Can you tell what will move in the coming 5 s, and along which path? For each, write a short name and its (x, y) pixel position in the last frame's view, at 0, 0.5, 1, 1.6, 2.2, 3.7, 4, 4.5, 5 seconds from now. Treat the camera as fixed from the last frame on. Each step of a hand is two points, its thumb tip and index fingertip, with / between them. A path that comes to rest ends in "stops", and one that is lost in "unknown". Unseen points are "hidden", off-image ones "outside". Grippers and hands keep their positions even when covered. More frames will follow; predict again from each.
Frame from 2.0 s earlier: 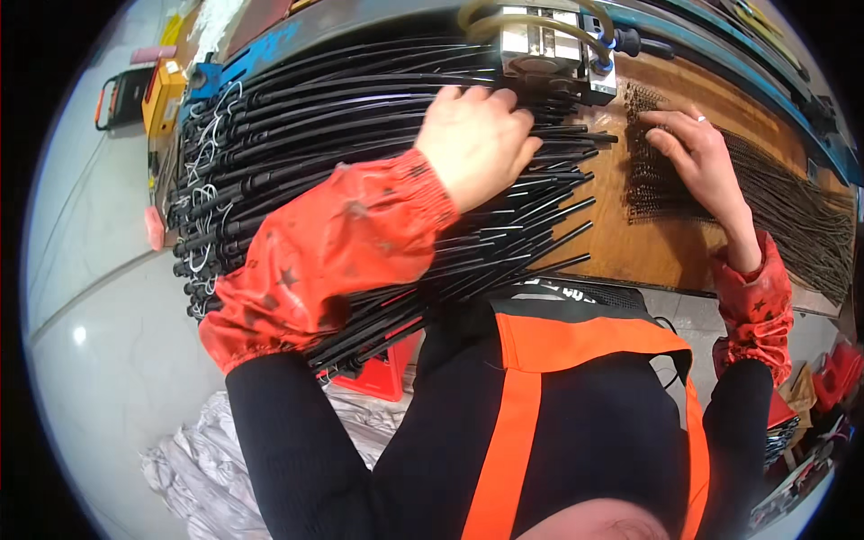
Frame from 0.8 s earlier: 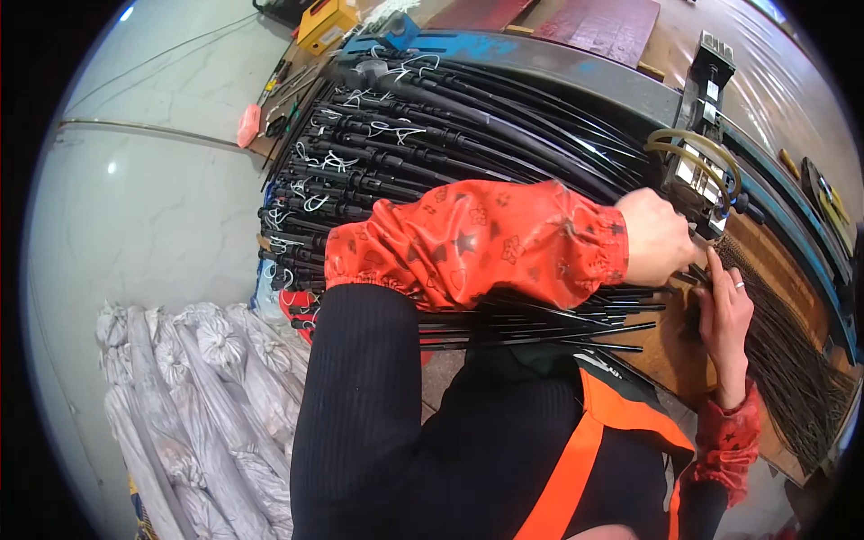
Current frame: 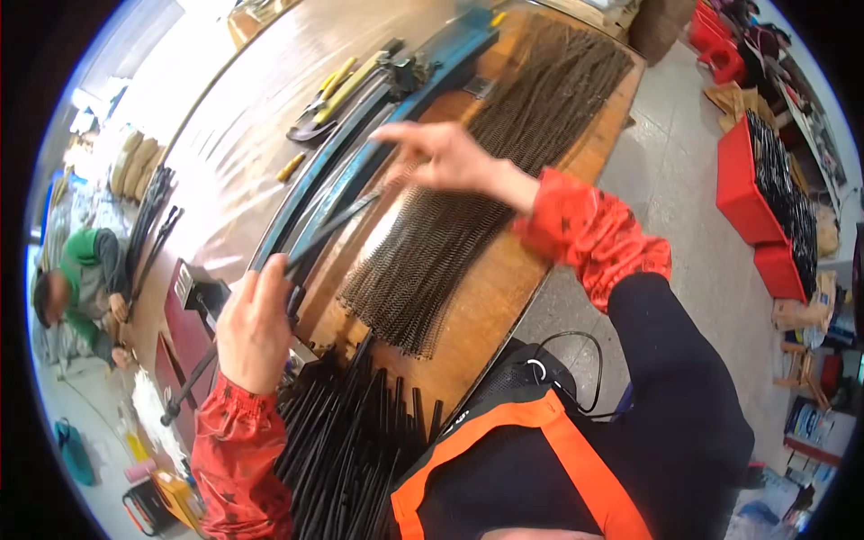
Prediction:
black umbrella shaft: (270, 281) (252, 290) (235, 356) (226, 377) (152, 450) (196, 437) (200, 402) (206, 406) (209, 397)
long thin coil spring: (439, 159) (425, 180) (378, 228) (342, 240) (211, 216) (291, 212) (304, 194) (298, 195) (269, 248)
left hand: (276, 286)/(280, 255) (275, 287)/(281, 257) (253, 342)/(256, 310) (251, 354)/(250, 329) (152, 423)/(142, 415) (211, 405)/(203, 391) (223, 345)/(216, 341) (232, 342)/(224, 340) (229, 343)/(227, 343)
right hand: (390, 181)/(374, 143) (371, 227)/(341, 144) (338, 264)/(329, 247) (298, 297)/(272, 270) (203, 326)/(199, 319) (325, 142)/(318, 141) (351, 124)/(350, 122) (344, 125)/(344, 119) (328, 206)/(289, 205)

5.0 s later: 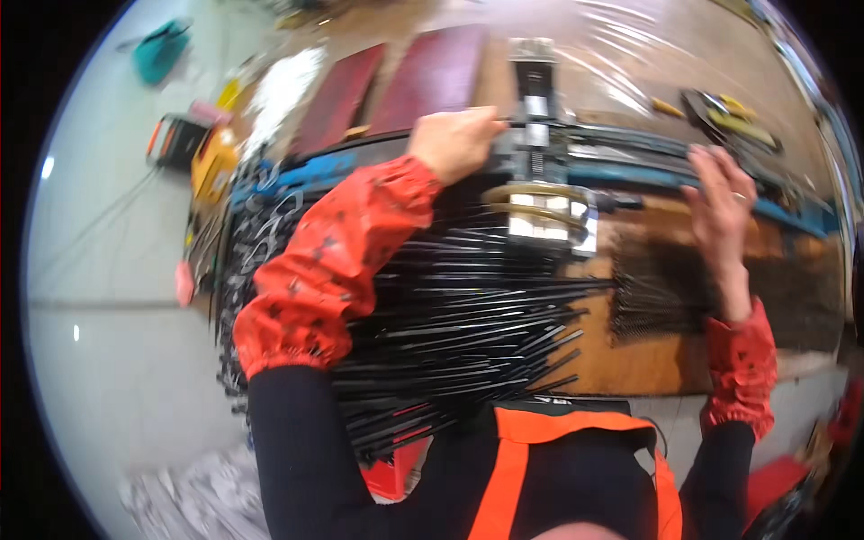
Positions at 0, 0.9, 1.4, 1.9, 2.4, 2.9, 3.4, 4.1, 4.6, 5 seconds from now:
black umbrella shaft: (425, 132) (397, 99) (438, 15) stops
black umbrella shaft: hidden hidden (467, 279) (484, 254) (510, 278) (631, 181) (688, 197) (675, 205) (576, 130) (591, 149)
long thin coil spring: hidden hidden hidden hidden (727, 299) (764, 273) (781, 287) (772, 296) (756, 255) (750, 257)
left hand: (501, 129)/(492, 125) (448, 107)/(448, 99) (511, 276)/(507, 272) (506, 271)/(527, 257) (531, 286)/(560, 265) (634, 192)/(660, 184) (701, 228)/(715, 216) (692, 238)/(709, 226) (637, 175)/(664, 154) (582, 163)/(630, 146)
right hand: (698, 188)/(695, 153) (631, 296)/(637, 259) (619, 281)/(622, 269) (626, 275)/(628, 270) (638, 288)/(631, 278) (747, 263)/(766, 246) (776, 262)/(786, 249) (769, 269)/(785, 250) (745, 274)/(739, 252) (733, 240)/(733, 230)

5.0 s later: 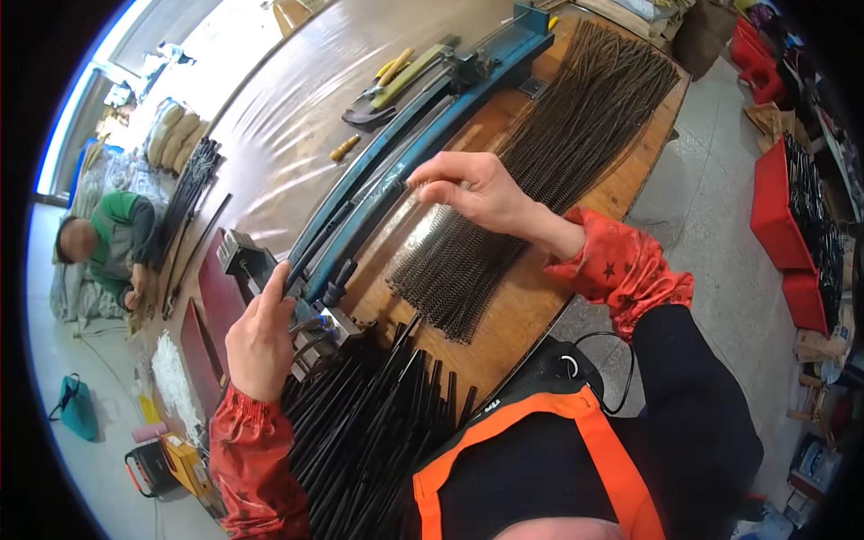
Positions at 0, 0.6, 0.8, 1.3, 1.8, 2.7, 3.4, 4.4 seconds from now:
black umbrella shaft: (277, 297) (260, 362) (276, 355) (167, 350) (186, 438) (197, 438) (228, 376) (240, 344)
long thin coil spring: (452, 178) (411, 197) (433, 215) (375, 137) (228, 221) (290, 227) (357, 171) hidden
left hand: (286, 306)/(288, 264) (288, 347)/(286, 320) (307, 344)/(308, 312) (171, 336)/(162, 324) (191, 422)/(183, 415) (205, 421)/(195, 413) (257, 321)/(254, 324) (262, 311)/(257, 305)
right hand: (420, 196)/(416, 188) (415, 208)/(402, 188) (400, 241)/(383, 222) (408, 171)/(403, 165) (248, 298)/(244, 288) (290, 233)/(288, 233) (407, 110)/(406, 103) (368, 261)/(344, 249)

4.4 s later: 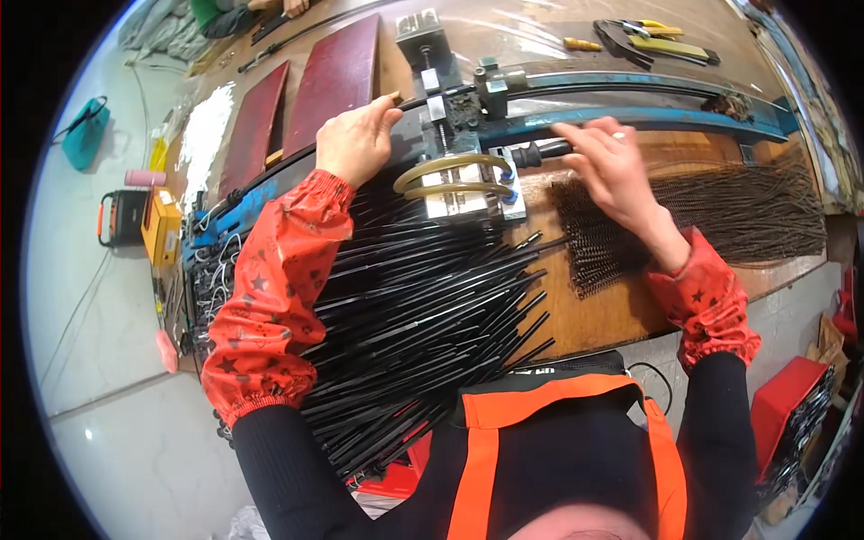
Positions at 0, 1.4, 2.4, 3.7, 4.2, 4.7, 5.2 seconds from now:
black umbrella shaft: (354, 128) hidden outside outside outside outside hidden
black umbrella shaft: hidden (403, 280) (455, 275) (570, 128) (563, 136) (488, 134) (459, 138)
long thin coil spring: hidden hidden (673, 223) (716, 174) (710, 171) (654, 180) (643, 159)
left hand: (397, 114)/(391, 105) (416, 283)/(437, 250) (500, 270)/(529, 240) (576, 144)/(617, 124) (575, 150)/(608, 129) (500, 150)/(543, 128) (474, 150)/(513, 124)
right hand: (569, 157)/(560, 129) (591, 244)/(596, 233) (583, 259)/(581, 222) (739, 196)/(760, 159) (714, 180)/(712, 167) (633, 159)/(634, 146) (601, 155)/(614, 113)

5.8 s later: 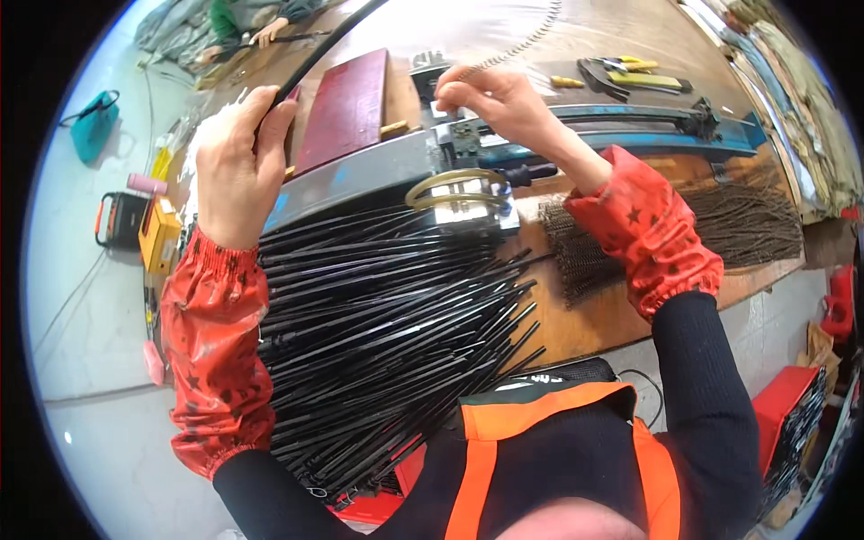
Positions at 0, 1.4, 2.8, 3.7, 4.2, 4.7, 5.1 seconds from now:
black umbrella shaft: (252, 128) (254, 179) (368, 156) (338, 161) (370, 149) stops
long thin coil spring: (529, 43) (359, 54) (536, 112) (536, 112) (566, 109) hidden hidden
left hand: (287, 108)/(277, 98) (267, 175)/(259, 160) (411, 141)/(401, 138) (373, 150)/(363, 155) (414, 138)/(401, 139) stops
right hand: (445, 91)/(435, 90) (399, 138)/(408, 132) (618, 134)/(610, 103) (570, 139)/(570, 114) (599, 111)/(591, 101) (571, 173)/(564, 157) (552, 176)/(542, 159)

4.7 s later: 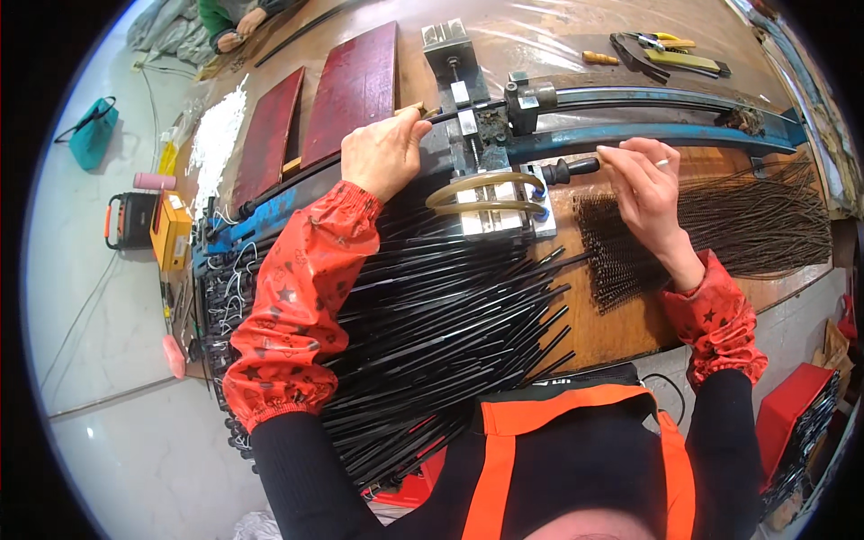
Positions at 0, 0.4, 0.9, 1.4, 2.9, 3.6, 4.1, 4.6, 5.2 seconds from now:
black umbrella shaft: (385, 135) (377, 133) (313, 118) hidden (378, 2) stops
black umbrella shaft: hidden hidden hidden (445, 274) (591, 164) (635, 150) (583, 142) (532, 143) (498, 161)
long thin coil spring: hidden hidden hidden hidden (740, 207) (766, 220) (734, 196) (723, 208) (685, 208)
left hand: (426, 123)/(412, 125) (424, 121)/(412, 119) (363, 131)/(365, 126) (521, 265)/(505, 259) (615, 185)/(633, 163) (649, 179)/(677, 160) (603, 154)/(622, 141) (553, 162)/(579, 142) (529, 176)/(561, 157)
right hand: (609, 166)/(603, 148) (587, 167)/(576, 148) (599, 249)/(595, 226) (601, 232)/(596, 218) (708, 194)/(735, 164) (782, 201)/(793, 197) (720, 173)/(727, 155) (699, 194)/(701, 180) (637, 202)/(647, 159)

